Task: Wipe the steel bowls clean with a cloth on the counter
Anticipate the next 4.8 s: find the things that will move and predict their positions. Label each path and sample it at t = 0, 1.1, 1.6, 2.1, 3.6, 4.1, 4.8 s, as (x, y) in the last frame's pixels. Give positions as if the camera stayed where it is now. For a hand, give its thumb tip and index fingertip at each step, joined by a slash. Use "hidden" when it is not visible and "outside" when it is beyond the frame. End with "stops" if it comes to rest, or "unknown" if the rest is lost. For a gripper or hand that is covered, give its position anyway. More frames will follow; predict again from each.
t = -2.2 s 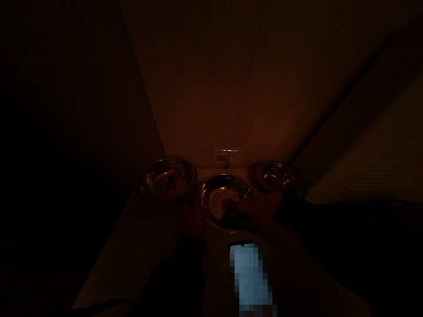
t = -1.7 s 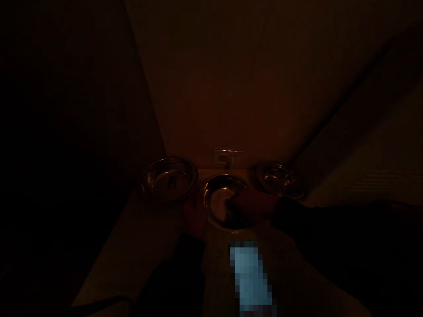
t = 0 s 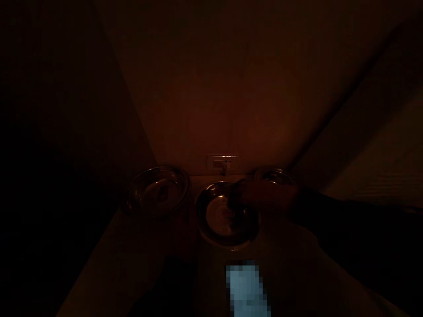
dark cloth: (238, 195) (202, 200) (203, 195) (202, 213) (239, 232) (249, 202) (197, 194)
left hand: (193, 202)/(200, 205) (191, 202)/(196, 198) (192, 200)/(202, 205) (187, 200)/(204, 206) (198, 203)/(201, 199) (193, 205)/(196, 197) (190, 204)/(194, 196)
right hand: (237, 201)/(228, 204) (208, 206)/(191, 197) (202, 196)/(194, 195) (203, 216)/(195, 212) (250, 249)/(226, 242) (260, 214)/(244, 202) (204, 199)/(186, 197)

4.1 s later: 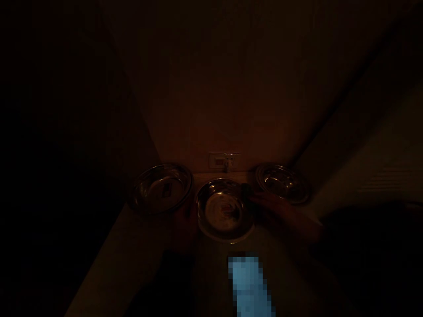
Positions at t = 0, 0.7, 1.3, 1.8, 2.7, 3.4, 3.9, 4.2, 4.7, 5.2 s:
dark cloth: (250, 197) (200, 190) (236, 183) (212, 220) (168, 262) (167, 260) (154, 255) stops
steel bowl: (225, 210) (225, 208) (230, 206) (229, 202) (229, 202) (229, 202) (229, 202) (228, 204) (233, 194) (238, 201)
left hand: (196, 200)/(199, 193) (193, 199)/(197, 192) (201, 204)/(197, 196) (193, 223)/(197, 208) (147, 245)/(146, 224) (159, 274)/(158, 240) (186, 236)/(189, 224) (202, 212)/(206, 213) (201, 202)/(199, 196) (209, 204)/(205, 200)
right hand: (260, 209)/(245, 198) (206, 194)/(189, 193) (230, 194)/(221, 174) (210, 243)/(204, 195) (184, 254)/(183, 238) (181, 279)/(170, 251) (261, 210)/(252, 203) (258, 204)/(251, 204) (271, 201)/(264, 191) (276, 198)/(268, 190)

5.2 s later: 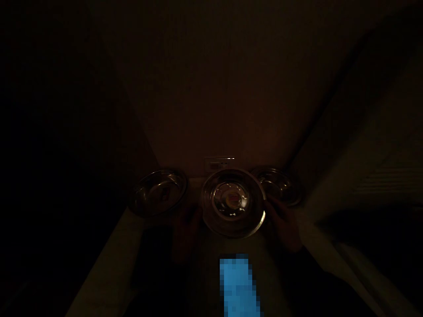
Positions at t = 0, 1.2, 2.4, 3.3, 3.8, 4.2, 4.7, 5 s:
left hand: (200, 206)/(199, 203) (201, 207)/(201, 205) (199, 206)/(197, 200) (259, 177)/(256, 180) (260, 177)/(252, 181) (260, 178)/(252, 181) (257, 180)/(253, 182) (258, 174)/(256, 174)
right hand: (264, 200)/(259, 193) (260, 205)/(257, 195) (285, 199)/(278, 196) (317, 193)/(305, 197) unknown

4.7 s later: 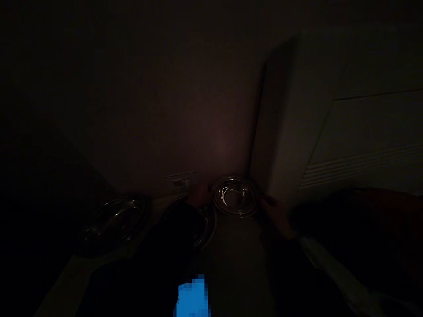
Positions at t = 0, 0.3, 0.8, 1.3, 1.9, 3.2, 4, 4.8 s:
stack of steel bowls: (235, 195) (236, 191) (234, 189) (220, 190) (191, 202) (184, 222) (187, 224) (188, 225)
left hand: (216, 192)/(214, 195) (214, 187)/(215, 187) (211, 185)/(212, 182) (195, 184)/(197, 179) (157, 202)/(164, 194) (146, 224)/(156, 216) (152, 227)/(162, 227) (155, 228)/(162, 224)
right hand: (257, 195)/(257, 193) (258, 195)/(256, 194) (258, 195)/(257, 193) (246, 196)/(245, 195) (215, 198)/(219, 201) (208, 210)/(208, 216) (209, 213)/(210, 216) (209, 214)/(212, 216)

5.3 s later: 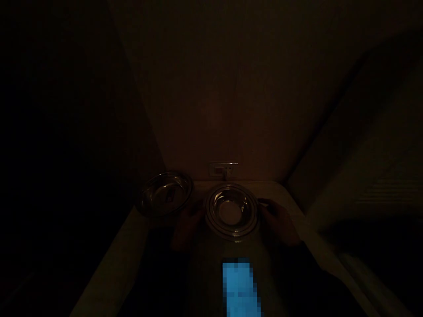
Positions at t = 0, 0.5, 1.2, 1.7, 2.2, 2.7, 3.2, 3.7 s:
steel bowl: (232, 217) (231, 217) (231, 216) (232, 216) (232, 217) (231, 217) (235, 214) (253, 207)
stack of steel bowls: (232, 210) (231, 211) (231, 210) (232, 211) (232, 212) (232, 211) (236, 209) (257, 202)
left hand: (207, 206)/(207, 200) (207, 206)/(208, 199) (206, 204)/(209, 200) (206, 205)/(212, 202) (208, 205)/(210, 202) (208, 207)/(210, 203) (211, 206)/(215, 202) (236, 195)/(237, 193)
right hand: (258, 203)/(254, 200) (258, 203)/(252, 198) (258, 203)/(252, 200) (259, 203)/(252, 201) (258, 204)/(252, 201) (259, 203)/(253, 201) (263, 200)/(257, 197) (287, 197)/(278, 192)

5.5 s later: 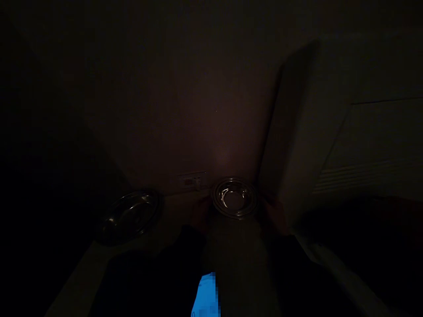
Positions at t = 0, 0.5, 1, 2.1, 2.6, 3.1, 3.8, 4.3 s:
dark cloth: (120, 275) (120, 275) (120, 275) (134, 284) (139, 280) (147, 292) (141, 300) (129, 308)
right hand: (257, 194)/(254, 189) (257, 195)/(254, 190) (261, 196)/(257, 192) (225, 244)/(226, 232) (224, 247)/(225, 234) (195, 268)/(194, 251) (125, 289)/(132, 273) (122, 305)/(119, 281)

